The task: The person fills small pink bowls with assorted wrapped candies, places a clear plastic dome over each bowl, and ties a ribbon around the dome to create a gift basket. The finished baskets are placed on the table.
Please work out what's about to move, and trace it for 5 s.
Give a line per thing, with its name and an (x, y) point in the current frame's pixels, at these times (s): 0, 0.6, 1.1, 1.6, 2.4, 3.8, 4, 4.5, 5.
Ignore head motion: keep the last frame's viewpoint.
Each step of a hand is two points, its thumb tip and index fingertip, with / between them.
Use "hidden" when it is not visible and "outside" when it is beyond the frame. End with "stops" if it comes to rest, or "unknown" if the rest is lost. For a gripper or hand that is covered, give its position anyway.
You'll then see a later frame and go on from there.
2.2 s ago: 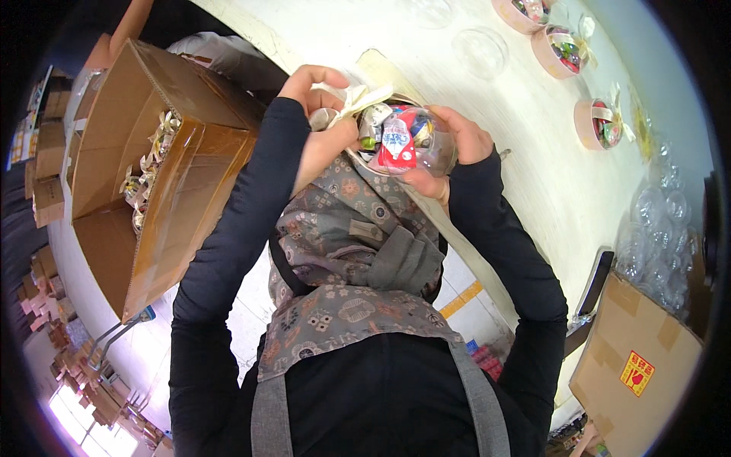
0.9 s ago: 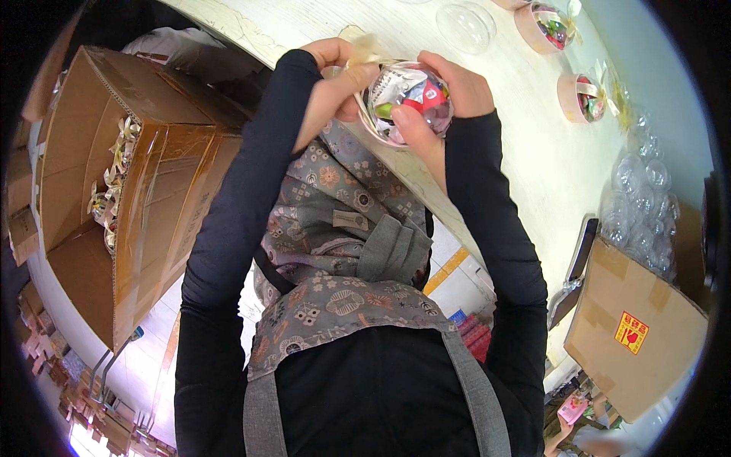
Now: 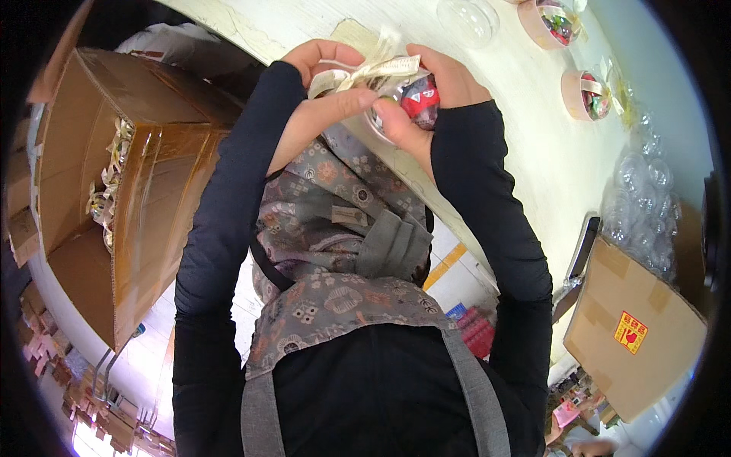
pink candy bowl with cream ribbon: (394, 105) (397, 95) (410, 92) (406, 105) (422, 105) (431, 120) (424, 119) (426, 112) (430, 112)
clear plastic dome: (407, 103) (403, 95) (411, 90) (404, 103) (420, 103) (431, 120) (424, 119) (428, 112) (431, 110)
left hand: (374, 92)/(365, 55) (392, 80)/outside (436, 140)/(423, 24) (434, 144)/(383, 1) (432, 135)/(401, 13) (419, 174)/(435, 52) (415, 164)/(418, 52) (415, 144)/(410, 35) (406, 153)/(415, 86)
right hand: (374, 111)/(415, 56) (371, 110)/(424, 55) (387, 151)/(411, 55) (419, 65)/(401, 40) (465, 84)/(456, 85) (436, 156)/(459, 69) (441, 152)/(455, 73) (445, 151)/(470, 65) (448, 148)/(460, 102)

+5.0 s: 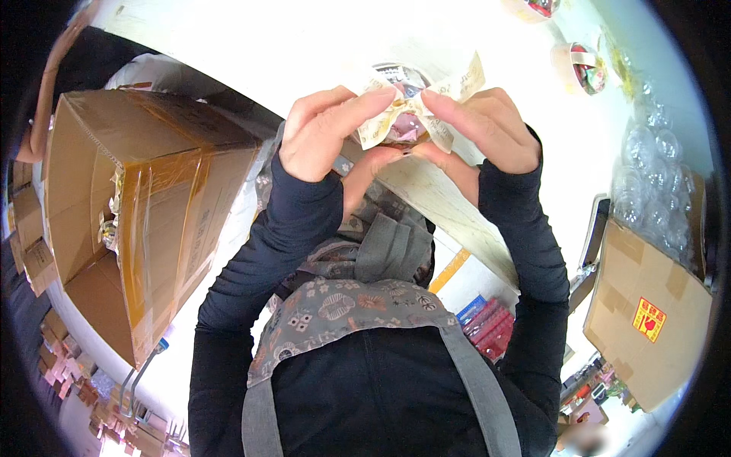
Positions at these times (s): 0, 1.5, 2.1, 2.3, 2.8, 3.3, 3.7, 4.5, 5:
pink candy bowl with cream ribbon: (400, 112) (409, 111) (394, 120) (397, 120) (386, 104) (375, 106) (391, 112) (618, 53) (618, 53)
clear plastic dome: (400, 110) (412, 111) (395, 118) (399, 118) (386, 106) (375, 108) (391, 112) (622, 52) (622, 52)
left hand: (385, 157)/(375, 88) (390, 123)/(383, 97) (399, 155)/(383, 110) (385, 144)/(377, 103) (386, 138)/(355, 52) (398, 152)/(416, 70) (419, 156)/(423, 43) outside outside
right hand: (426, 146)/(425, 97) (441, 104)/(429, 74) (443, 114)/(447, 105) (430, 108)/(437, 77) (424, 111)/(418, 66) (411, 148)/(418, 73) (425, 145)/(443, 76) outside outside

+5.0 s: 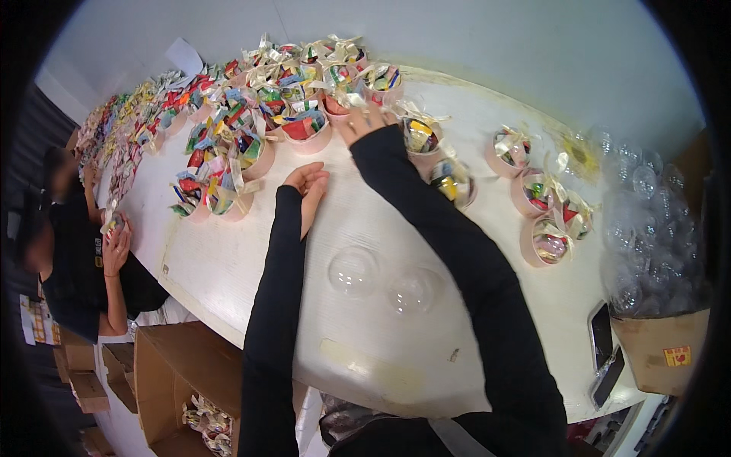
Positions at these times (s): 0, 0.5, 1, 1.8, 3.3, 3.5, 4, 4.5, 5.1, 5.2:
pink candy bowl with cream ribbon: (305, 129) (305, 129) (298, 156) (330, 258) (330, 258) (330, 258) (330, 258) (331, 279) (373, 334) (373, 334)
clear plastic dome: (354, 271) (354, 271) (354, 271) (354, 271) (354, 271) (354, 271) (354, 271) (354, 271) (354, 271) (429, 317)
pink candy bowl with cream ribbon: (339, 105) (339, 105) (339, 105) (339, 105) (327, 183) (322, 183) (318, 181) (256, 224) stops
red wrapped candy: hidden (367, 110) (367, 110) (398, 101) (331, 166) (321, 168) (332, 167) hidden hidden hidden
domed pink candy basket with bow: (451, 183) (501, 178) stops
left hand: (320, 182)/(319, 170) (309, 166)/(266, 150) (308, 157)/(271, 140) (256, 176)/(249, 153) (349, 214)/(319, 175) (351, 214)/(319, 172) (351, 207)/(320, 172) (298, 283)/(281, 256) (371, 361)/(309, 319) (375, 354)/(314, 302)
right hand: (351, 144)/(344, 131) (383, 131)/(383, 108) (401, 124)/(412, 110) (406, 97)/(395, 98) (353, 180)/(352, 167) (358, 176)/(356, 166) (384, 187)/(364, 170) (368, 272)/(341, 243) (427, 338)/(434, 301) (427, 341)/(434, 304)

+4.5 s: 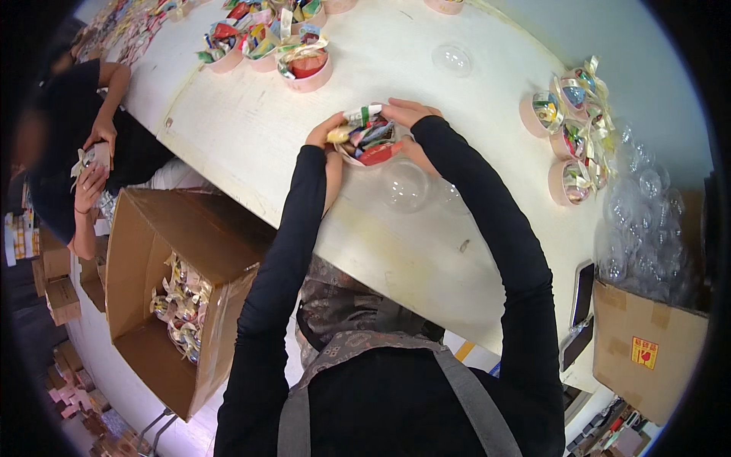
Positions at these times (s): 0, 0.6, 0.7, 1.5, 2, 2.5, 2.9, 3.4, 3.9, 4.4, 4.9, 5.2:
pink candy bowl with cream ribbon: (368, 138) (401, 200) (401, 200) (406, 272) (414, 284) (411, 284) (402, 275) (375, 201) stops
clear plastic dome: (405, 185) (405, 185) (451, 206) (454, 238) (446, 236) (421, 289) (404, 269) (375, 200) stops
bunch of clear plastic domes: hidden hidden hidden hidden hidden hidden hidden (624, 216) (624, 216) (606, 206) (621, 158) outside
left hand: (322, 144)/(312, 113) (384, 237)/(337, 170) (391, 228)/(353, 149) (393, 243)/(393, 222) (397, 272)/(400, 237) (406, 277)/(407, 248) (389, 264)/(372, 209) (334, 210)/(305, 169) (636, 189)/(627, 160) (605, 196)/(610, 180) (630, 143)/(633, 128) outside
right hand: (404, 144)/(385, 109) (443, 227)/(465, 187) (443, 229)/(465, 189) (457, 257)/(465, 204) (450, 255)/(457, 203) (405, 298)/(441, 254) (390, 290)/(402, 242) (617, 241)/(647, 246) (600, 250)/(619, 230) (583, 234)/(608, 205) (608, 171)/(628, 160) (505, 16)/outside

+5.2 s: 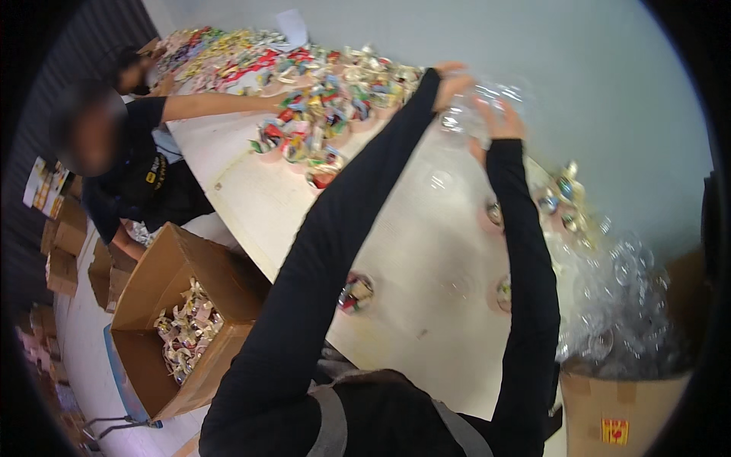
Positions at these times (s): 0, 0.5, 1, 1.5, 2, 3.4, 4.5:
bunch of clear plastic domes: (480, 112) (264, 85) (267, 95) stops
bunch of clear plastic domes: hidden hidden hidden (570, 312) (566, 294) (243, 120) (229, 190)
left hand: (464, 87)/(467, 72) (245, 71)/(253, 71) (236, 81)/(238, 84) (430, 70)/(448, 53) (562, 267)/(585, 229) (236, 130)/(230, 112) (311, 279)/(285, 244)
right hand: (474, 134)/(477, 93) (255, 75)/(269, 63) (296, 79)/(300, 65) (547, 328)/(584, 317) (530, 326)/(578, 320) (253, 128)/(251, 102) (458, 333)/(459, 321)

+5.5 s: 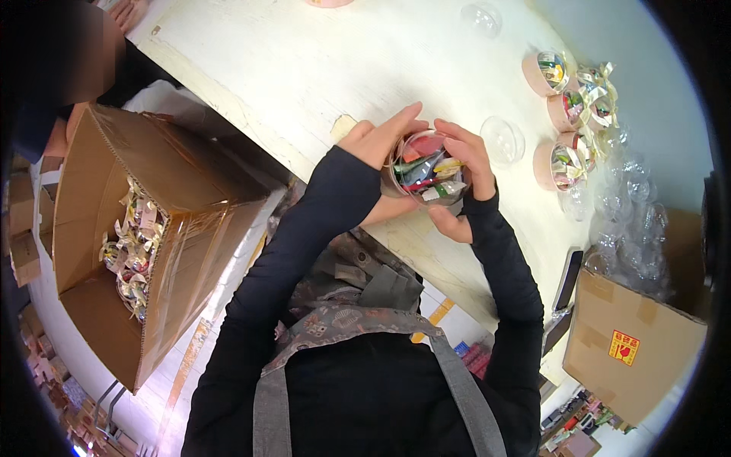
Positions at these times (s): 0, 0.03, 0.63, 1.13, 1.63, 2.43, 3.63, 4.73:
pink candy bowl with cream ribbon: (425, 168) (427, 169) (428, 163) (432, 190) (431, 196) (425, 199) (417, 176) (411, 175)
clear plastic dome: (429, 168) (431, 169) (433, 163) (436, 189) (439, 200) (430, 201) (425, 179) (412, 175)
left hand: (415, 199)/(412, 107) (416, 198)/(419, 114) (413, 192)/(418, 131) (400, 179)/(401, 161) (382, 153)/(374, 150) (379, 147)/(395, 142) (411, 205)/(394, 107) (401, 170)/(342, 74)
right hand: (428, 201)/(444, 139) (427, 203)/(440, 143) (431, 193)/(446, 141) (425, 213)/(449, 173) (418, 221)/(442, 192) (417, 219)/(423, 174) (398, 205)/(422, 132) (410, 226)/(417, 124)

